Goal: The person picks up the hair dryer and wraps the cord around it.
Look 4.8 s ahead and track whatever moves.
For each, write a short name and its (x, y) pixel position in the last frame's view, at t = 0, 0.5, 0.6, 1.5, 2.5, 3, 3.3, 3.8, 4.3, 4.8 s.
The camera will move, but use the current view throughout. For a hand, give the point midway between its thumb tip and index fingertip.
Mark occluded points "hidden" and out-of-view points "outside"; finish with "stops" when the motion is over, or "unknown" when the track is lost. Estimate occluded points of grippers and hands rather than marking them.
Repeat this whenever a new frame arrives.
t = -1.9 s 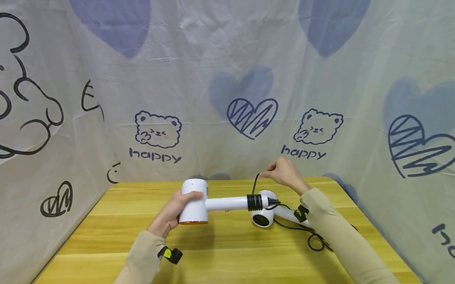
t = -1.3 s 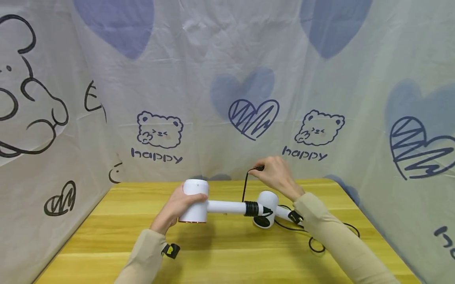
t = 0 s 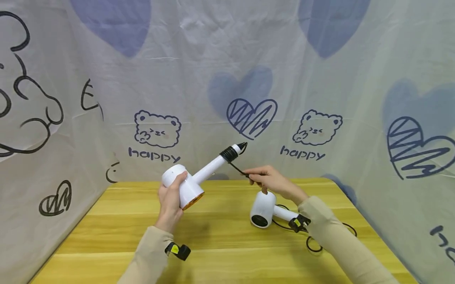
white hair dryer with black cord: (201, 175) (211, 182) (213, 186) (214, 208) (196, 215) (191, 219) (193, 218) stops
left hand: (182, 171) (191, 176) (194, 178) (200, 189) (184, 197) (184, 199) (184, 199) (186, 190) (188, 192) (189, 194)
right hand: (243, 172) (246, 184) (246, 185) (233, 193) (212, 205) (209, 217) (209, 219) (207, 217) (209, 217) (212, 211)

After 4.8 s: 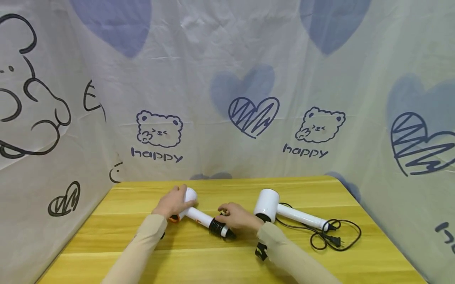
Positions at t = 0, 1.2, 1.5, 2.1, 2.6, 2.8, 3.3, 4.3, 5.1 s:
white hair dryer with black cord: (289, 212) (289, 212) (289, 212) (288, 211) (278, 203) (268, 196) (242, 179) (228, 165) (235, 179)
left hand: (192, 193) (232, 198) (245, 199) (262, 203) (257, 199) (250, 190) (222, 176) (210, 168) (215, 173)
right hand: (215, 210) (283, 203) (301, 216) (311, 223) (301, 210) (294, 201) (285, 177) (282, 161) (268, 174)

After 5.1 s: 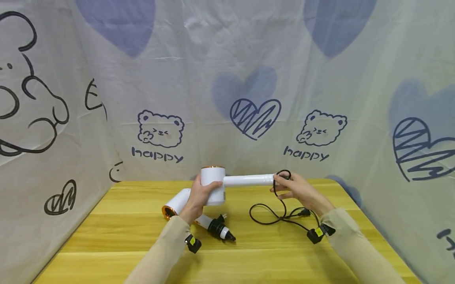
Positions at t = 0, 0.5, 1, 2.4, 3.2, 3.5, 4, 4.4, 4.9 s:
white hair dryer with black cord: (236, 181) (235, 187) (233, 197) (234, 196) (232, 183) (230, 180) (229, 177) (230, 180) (229, 186)
left hand: (215, 175) (216, 177) (216, 183) (215, 183) (213, 180) (212, 178) (211, 178) (214, 180) (216, 186)
right hand: (269, 177) (266, 186) (263, 209) (262, 202) (261, 176) (262, 172) (266, 166) (263, 174) (265, 180)

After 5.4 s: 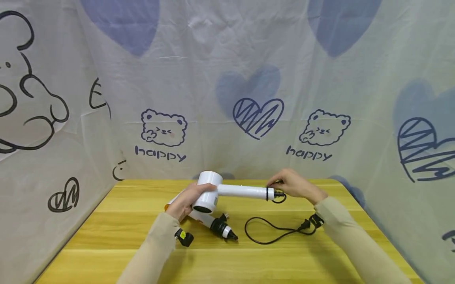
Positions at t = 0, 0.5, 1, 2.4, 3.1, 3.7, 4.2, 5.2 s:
white hair dryer with black cord: (229, 190) (231, 185) (232, 180) (230, 173) (236, 187) (236, 184) (233, 177) (226, 169)
left hand: (213, 183) (212, 176) (212, 174) (214, 176) (220, 186) (217, 179) (214, 173) (209, 174)
right hand: (264, 185) (264, 178) (262, 176) (272, 175) (272, 168) (267, 169) (266, 168) (269, 175)

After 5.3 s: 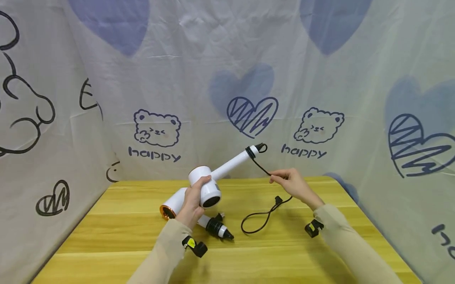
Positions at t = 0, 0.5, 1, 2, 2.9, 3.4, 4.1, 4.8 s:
white hair dryer with black cord: (223, 170) (229, 176) (230, 185) (233, 192) (222, 175) (220, 172) (218, 168) (228, 177)
left hand: (205, 176) (212, 180) (216, 188) (214, 184) (203, 174) (201, 173) (202, 175) (212, 180)
right hand: (266, 175) (269, 173) (270, 165) (263, 171) (257, 173) (257, 174) (260, 179) (268, 167)

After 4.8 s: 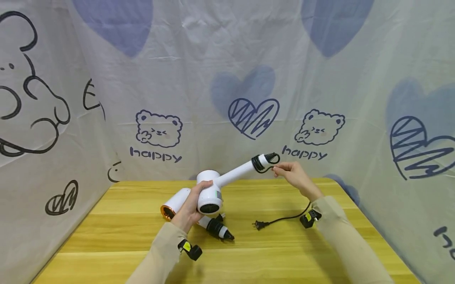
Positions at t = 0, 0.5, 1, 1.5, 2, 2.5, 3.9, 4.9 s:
white hair dryer with black cord: (228, 177) (223, 172) (232, 188) (235, 195) (228, 182) (224, 178) (232, 193) (228, 180)
left hand: (212, 180) (208, 177) (217, 189) (216, 187) (209, 178) (206, 180) (216, 186) (209, 176)
right hand: (269, 168) (268, 173) (271, 176) (265, 176) (259, 176) (258, 179) (271, 171) (264, 169)

